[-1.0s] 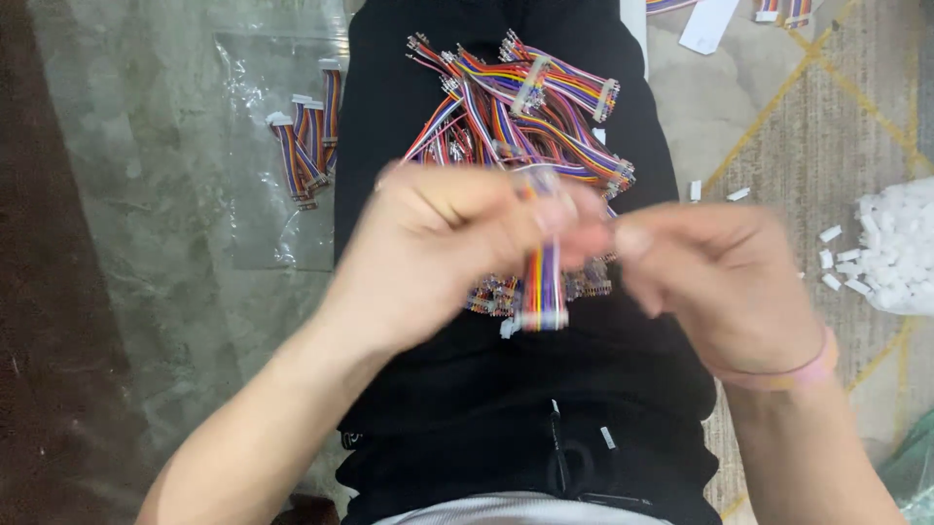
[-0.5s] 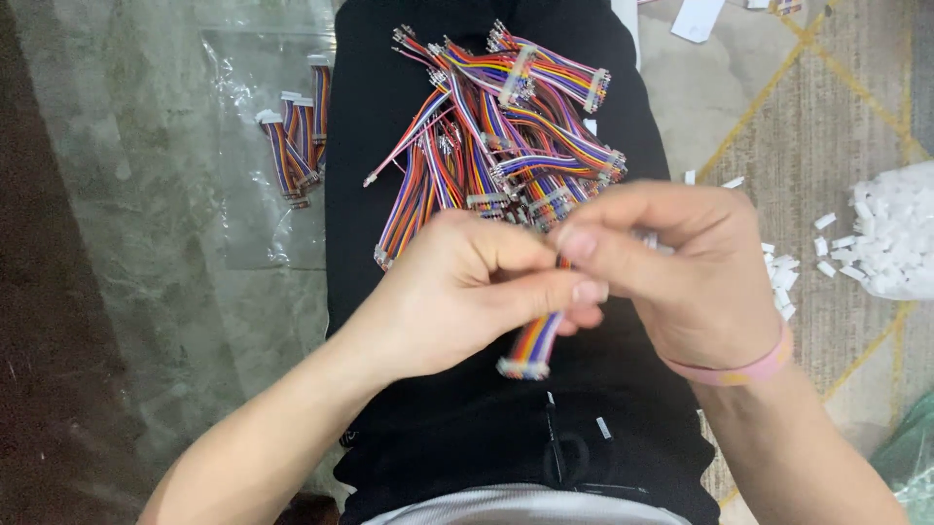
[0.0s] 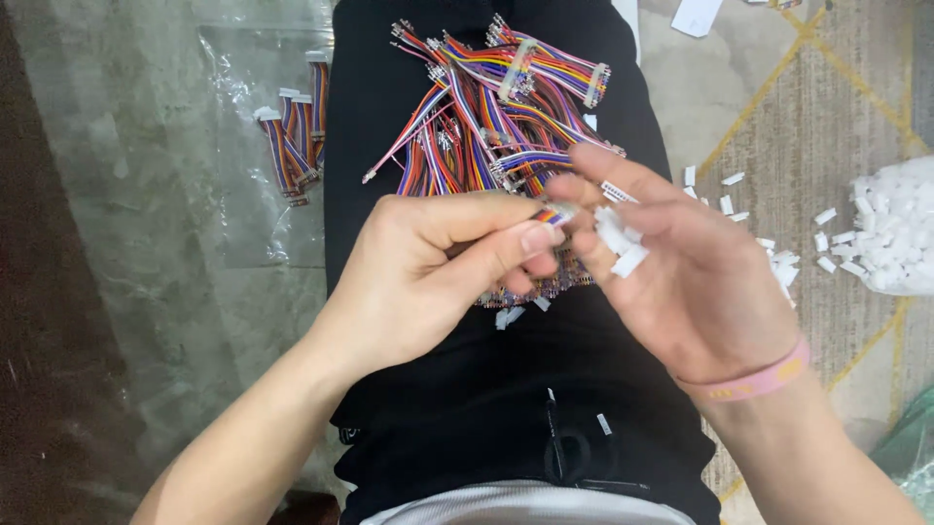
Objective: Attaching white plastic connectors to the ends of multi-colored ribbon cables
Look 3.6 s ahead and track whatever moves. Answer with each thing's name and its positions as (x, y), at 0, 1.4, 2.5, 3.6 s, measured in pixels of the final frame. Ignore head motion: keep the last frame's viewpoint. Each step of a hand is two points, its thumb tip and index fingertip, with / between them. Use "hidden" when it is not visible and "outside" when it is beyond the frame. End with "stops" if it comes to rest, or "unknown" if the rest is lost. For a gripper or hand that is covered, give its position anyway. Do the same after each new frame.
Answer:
multi-colored ribbon cable: (537, 226) (515, 301) (489, 295) (519, 269)
white plastic connector: (619, 193) (587, 279) (578, 264) (565, 256)
bunch of white plastic connectors: (620, 241) (638, 263) (632, 257) (629, 259)
left hand: (536, 243)/(562, 232) (546, 302)/(538, 324) (542, 280)/(531, 310) (548, 282)/(537, 293)
right hand: (640, 211)/(583, 157) (608, 282)/(580, 261) (598, 278)/(580, 247) (578, 276)/(568, 255)

